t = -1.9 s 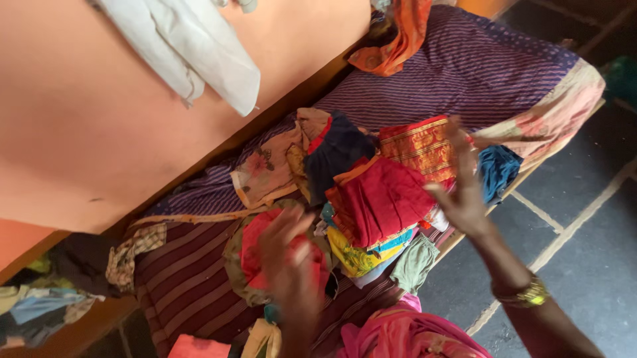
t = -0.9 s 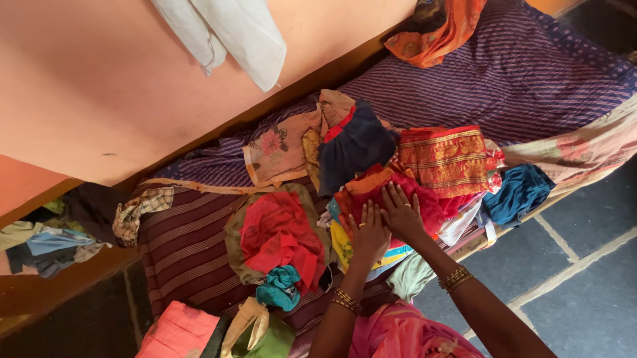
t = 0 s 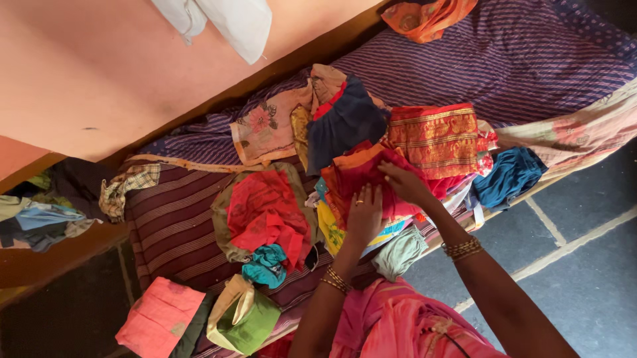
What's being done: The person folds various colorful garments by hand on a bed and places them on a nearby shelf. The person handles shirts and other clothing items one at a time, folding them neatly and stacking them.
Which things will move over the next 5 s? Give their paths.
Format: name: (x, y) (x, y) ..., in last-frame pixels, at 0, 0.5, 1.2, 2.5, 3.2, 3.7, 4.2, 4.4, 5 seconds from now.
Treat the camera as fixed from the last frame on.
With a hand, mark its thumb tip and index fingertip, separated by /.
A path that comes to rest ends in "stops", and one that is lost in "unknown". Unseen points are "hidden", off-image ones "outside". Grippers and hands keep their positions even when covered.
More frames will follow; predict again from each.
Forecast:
red and orange folded clothes stack: (370, 184) (374, 174) (376, 179) (357, 168) (364, 174) (366, 178) (354, 184) (349, 184) (342, 160)
left hand: (389, 217)/(379, 184) (372, 196)/(362, 180) (389, 216)/(372, 183) (347, 174)/(335, 164) (386, 181)/(354, 159) (369, 174)/(357, 165) (352, 187)/(343, 177) (343, 190)/(333, 176) (345, 171)/(319, 155)
right hand: (388, 178)/(380, 164) (437, 202)/(434, 200) (408, 197)/(399, 199) (388, 166)/(372, 163) (385, 202)/(381, 198) (401, 191)/(392, 185) (394, 175)/(373, 173) (381, 177)/(369, 169) (356, 154)/(337, 148)

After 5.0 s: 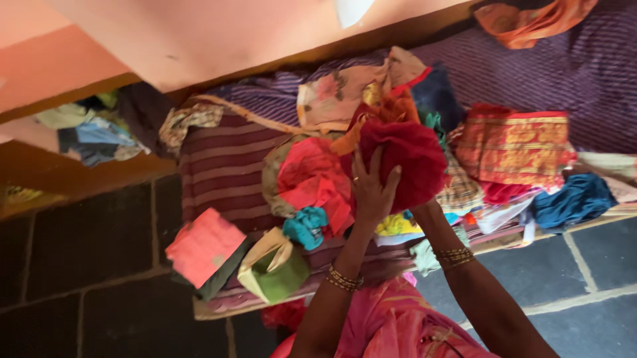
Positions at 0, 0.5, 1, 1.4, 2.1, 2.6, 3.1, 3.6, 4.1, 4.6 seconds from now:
red and orange folded clothes stack: (398, 159) (383, 133) (370, 119) (359, 130) (305, 154) (231, 182) (194, 144) (162, 111) (159, 93) (184, 82)
left hand: (400, 169)/(379, 145) (398, 142)/(365, 123) (392, 133)/(356, 115) (383, 138)/(347, 121) (324, 169)/(288, 156) (241, 189)/(207, 180) (205, 146)/(175, 135) (171, 114)/(145, 98) (156, 100)/(141, 77) (158, 85)/(152, 62)
right hand: (413, 158)/(395, 147) (401, 129)/(378, 123) (391, 121)/(368, 112) (381, 130)/(344, 120) (318, 159)/(298, 148) (250, 172)/(229, 165) (205, 144)/(191, 137) (179, 113)/(164, 105) (181, 101)/(170, 86) (212, 101)/(208, 92)

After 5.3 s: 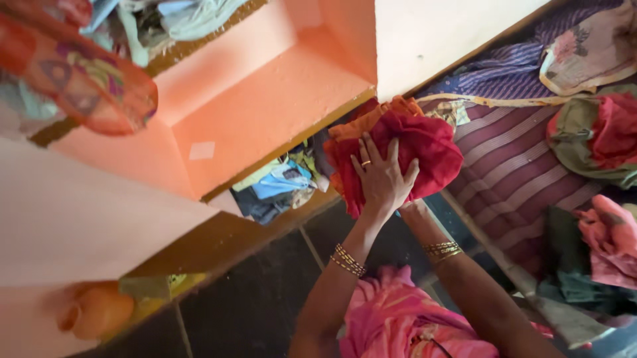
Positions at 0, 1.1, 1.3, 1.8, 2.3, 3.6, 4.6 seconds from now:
red and orange folded clothes stack: (392, 154) (355, 71) (348, 60) (337, 55) (335, 69) (336, 86) (325, 88)
left hand: (416, 160)/(393, 136) (362, 58)/(344, 36) (355, 49)/(337, 30) (346, 43)/(329, 25) (349, 58)/(333, 40) (344, 81)/(328, 61) (422, 149)/(414, 124)
right hand: (413, 163)/(391, 144) (352, 74)/(343, 65) (347, 64)/(337, 56) (348, 50)/(331, 40) (365, 69)/(350, 69) (350, 82)/(354, 62) (422, 152)/(437, 126)

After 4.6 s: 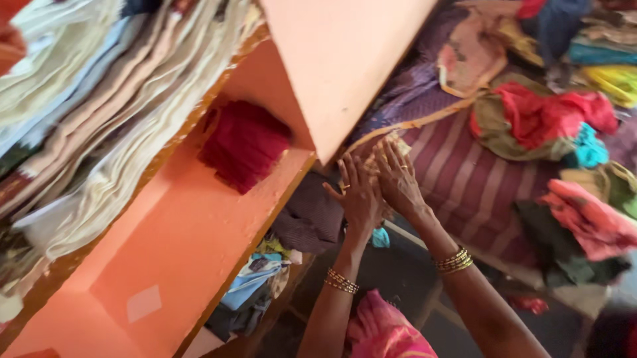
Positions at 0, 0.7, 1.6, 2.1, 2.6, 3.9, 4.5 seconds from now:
coral pink folded garment: (592, 219) (592, 219) (592, 219) (592, 219) (589, 255) (551, 276) (537, 276)
dark green folded garment: (557, 249) (557, 249) (557, 249) (557, 249) (557, 249) (596, 299) (572, 294)
left hand: (377, 177)/(357, 157) (509, 212)/(504, 178) (602, 254)/(612, 222) (580, 244)/(600, 221) (571, 273)/(589, 253) (564, 282)/(525, 257) (547, 278)/(517, 262)
right hand: (377, 178)/(379, 148) (520, 218)/(548, 191) outside (620, 285)/outside outside (617, 283)/(603, 282) (594, 273)/(575, 276)

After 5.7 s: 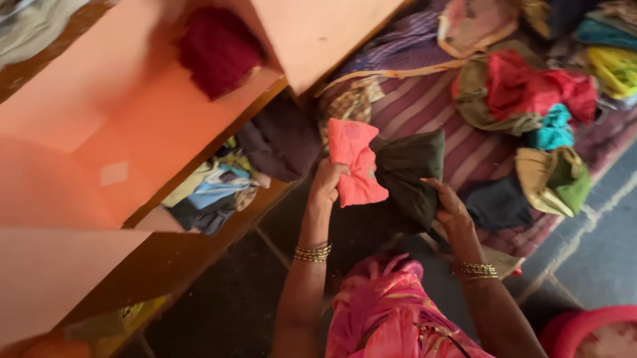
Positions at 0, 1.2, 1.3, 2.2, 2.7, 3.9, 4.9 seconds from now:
coral pink folded garment: (354, 162) (229, 144) (224, 134) (191, 124) (192, 86) (234, 47) (209, 45)
dark green folded garment: (410, 177) (241, 15) (233, 13) (222, 29) (220, 79) stops
left hand: (347, 171)/(350, 158) (227, 154)/(224, 143) (222, 144)/(219, 132) (192, 135)/(190, 124) (188, 85)/(166, 72) (262, 75)/(235, 29) (300, 113)/(286, 89)
right hand: (426, 180)/(415, 181) (287, 50)/(287, 40) (278, 46)/(269, 41) (243, 41)/(238, 39) (256, 76)/(272, 57) (291, 115)/(295, 109) (301, 116)/(306, 114)

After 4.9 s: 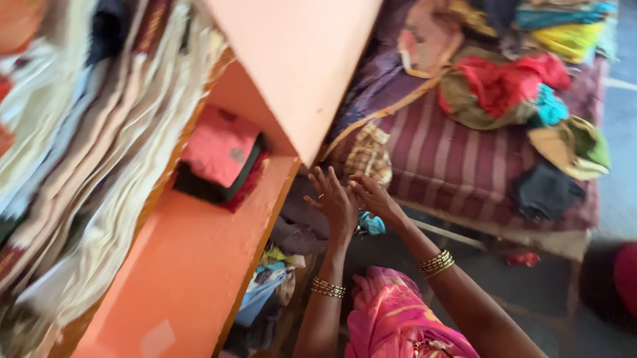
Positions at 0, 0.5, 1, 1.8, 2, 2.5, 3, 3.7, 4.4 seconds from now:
green and cream folded garment: (570, 147) (570, 147) (570, 147) (570, 147) (570, 147) (610, 183) (608, 190) (603, 182) (483, 190)
small dark navy garment: (546, 191) (546, 191) (546, 191) (576, 207) (567, 219) (540, 243) stops
left hand: (351, 185)/(329, 168) (421, 198)/(406, 173) (513, 222)/(496, 199) (545, 227)/(535, 225) (548, 233)/(536, 232) (542, 229)/(537, 233) (530, 220)/(512, 220) (563, 185)/(551, 177) (480, 192)/(466, 177)
right hand: (356, 188)/(353, 182) (418, 189)/(416, 184) (536, 207)/(528, 205) (571, 211)/(583, 210) (570, 215)/(584, 211) (557, 208)/(616, 186) (565, 201)/(590, 172) (626, 183)/(610, 172) (496, 176)/(481, 179)

